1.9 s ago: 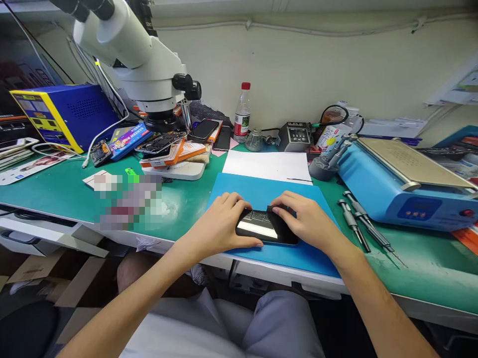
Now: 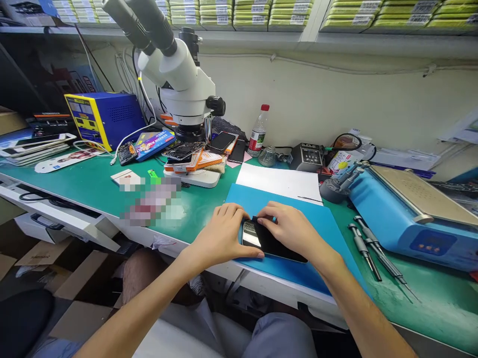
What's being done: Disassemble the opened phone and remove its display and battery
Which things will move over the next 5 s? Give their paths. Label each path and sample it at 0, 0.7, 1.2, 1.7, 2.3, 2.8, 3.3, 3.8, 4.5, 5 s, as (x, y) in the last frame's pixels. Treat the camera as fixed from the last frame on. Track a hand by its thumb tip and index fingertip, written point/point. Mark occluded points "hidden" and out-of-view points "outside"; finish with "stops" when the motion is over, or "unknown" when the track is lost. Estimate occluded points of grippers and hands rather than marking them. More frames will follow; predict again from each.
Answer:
thin metal pry blade: (255, 219) (303, 218) stops
grey precision screwdriver: (360, 243) (360, 243) (360, 243) (360, 243) (360, 243) (360, 243) (360, 243) (360, 243) (351, 235) (328, 224)
left hand: (264, 257)/(250, 220) (255, 243)/(253, 204) (255, 219)/(255, 203) (275, 253)/(273, 223) (244, 248)/(252, 225) (242, 243)/(253, 228) (246, 215)/(246, 220) (245, 208)/(246, 200) (243, 213)/(246, 211) (246, 220)/(250, 226)
right hand: (261, 217)/(255, 222) (310, 217)/(302, 206) (299, 238)/(284, 230) (305, 226)/(295, 218) (289, 252)/(287, 219) (291, 246)/(285, 222) (302, 231)/(290, 215) (307, 225)/(295, 212) (351, 234)/(352, 236) (329, 225)/(326, 221)

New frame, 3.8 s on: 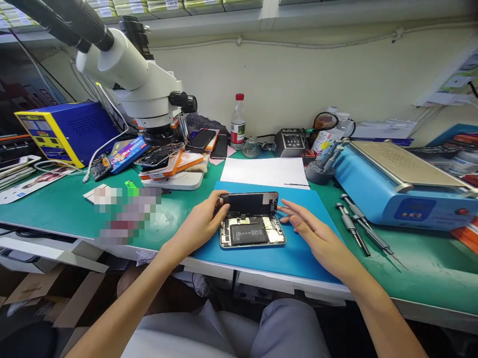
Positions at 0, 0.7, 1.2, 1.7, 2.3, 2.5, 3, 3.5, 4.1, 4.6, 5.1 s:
black smartphone: (252, 228) (249, 231) (249, 230) (249, 229) (242, 228) stops
grey precision screwdriver: (347, 220) (337, 213) (310, 207) (306, 206) (246, 199) (243, 200) (241, 199) (240, 203) (250, 198) (253, 199) (248, 198)
left hand: (227, 205)/(228, 196) (225, 211)/(229, 208) (229, 217)/(234, 222) (227, 215)/(235, 220) (235, 225)/(234, 217) (235, 225)/(234, 216) (235, 224)/(233, 216) (234, 223)/(233, 216) (237, 219)/(238, 216) (233, 216)/(233, 219) (233, 217)/(233, 219)
right hand: (289, 212)/(280, 199) (336, 212)/(337, 213) (309, 209)/(307, 205) (303, 207)/(308, 203) (245, 200)/(251, 178) (244, 201)/(248, 180) (236, 207)/(240, 186) (248, 206)/(240, 183) (245, 204)/(255, 179) (250, 202)/(257, 179) (243, 205)/(247, 183)

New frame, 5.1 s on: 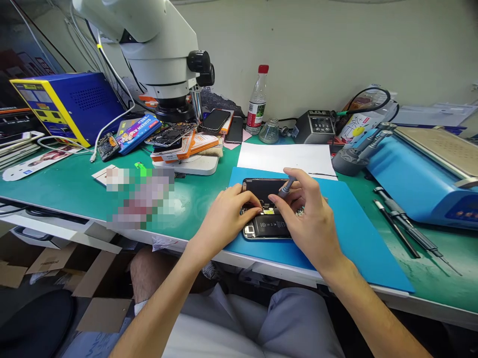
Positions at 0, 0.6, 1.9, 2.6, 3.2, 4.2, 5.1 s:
black smartphone: (270, 219) (272, 218) (278, 219) (279, 219) (281, 219) (281, 218) (285, 220)
grey precision screwdriver: (285, 188) (288, 188) (317, 187) (364, 181) (310, 191) (314, 192) (361, 195)
left hand: (259, 208)/(259, 210) (261, 204)/(264, 206) (259, 206)/(261, 210) (257, 204)/(260, 209) (241, 181)/(242, 184) (238, 159)/(243, 163) (280, 212)/(290, 214)
right hand: (276, 196)/(284, 170) (277, 198)/(288, 169) (309, 191)/(323, 165) (359, 179)/(373, 150) (296, 182)/(294, 182) (298, 185)/(296, 183) (350, 197)/(358, 171)

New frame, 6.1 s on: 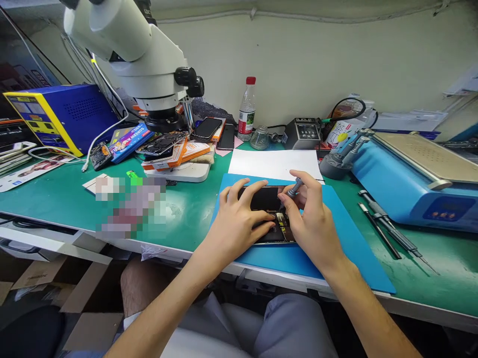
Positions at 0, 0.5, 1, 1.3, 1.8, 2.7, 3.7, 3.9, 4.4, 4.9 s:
grey precision screwdriver: (292, 192) (293, 190) (290, 191) (288, 192) (291, 193) (288, 195) (307, 195) (303, 194) (301, 194) (295, 194)
right hand: (282, 195)/(288, 173) (283, 196)/(289, 173) (279, 196)/(284, 175) (283, 196)/(285, 173) (285, 196)/(290, 172) (293, 198)/(285, 173) (300, 197)/(311, 173) (298, 197)/(307, 173) (295, 197)/(304, 174) (297, 198)/(294, 173)

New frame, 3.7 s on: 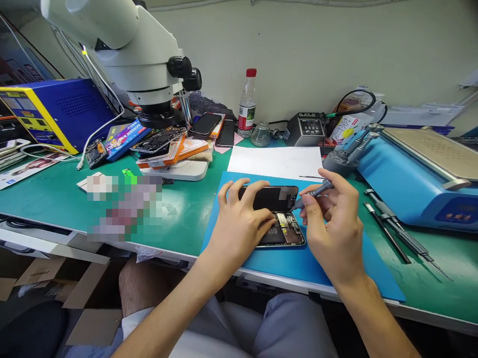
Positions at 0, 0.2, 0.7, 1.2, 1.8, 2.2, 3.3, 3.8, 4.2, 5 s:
grey precision screwdriver: (311, 195) (307, 194) (304, 194) (299, 195) (302, 195) (299, 198) (301, 203) (304, 201) (302, 200) (299, 204)
right hand: (303, 198)/(316, 171) (301, 197)/(311, 172) (298, 197)/(308, 172) (300, 198)/(297, 171) (298, 198)/(310, 171) (294, 204)/(304, 175) (304, 208)/(302, 181) (300, 203)/(309, 176) (296, 206)/(308, 178) (287, 210)/(294, 187)

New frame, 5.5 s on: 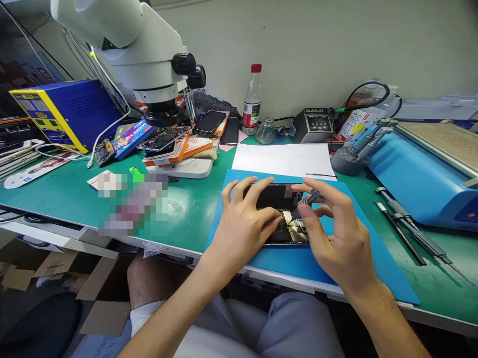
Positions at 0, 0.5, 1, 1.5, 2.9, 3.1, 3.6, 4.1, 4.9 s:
grey precision screwdriver: (308, 200) (319, 198) (394, 188) (317, 202) stops
left hand: (280, 215)/(278, 218) (280, 218)/(282, 219) (280, 214)/(280, 217) (266, 186)/(272, 189) (256, 163)/(259, 165) (241, 132)/(240, 142) (241, 155)/(240, 160) (235, 154)/(240, 163) (261, 219)/(261, 219)
right hand: (310, 211)/(308, 179) (307, 202)/(325, 173) (362, 187)/(381, 152) (305, 194)/(300, 191) (315, 200)/(299, 191) (312, 199)/(298, 191) (307, 198)/(297, 191) (310, 199)/(298, 192) (303, 198)/(296, 191)

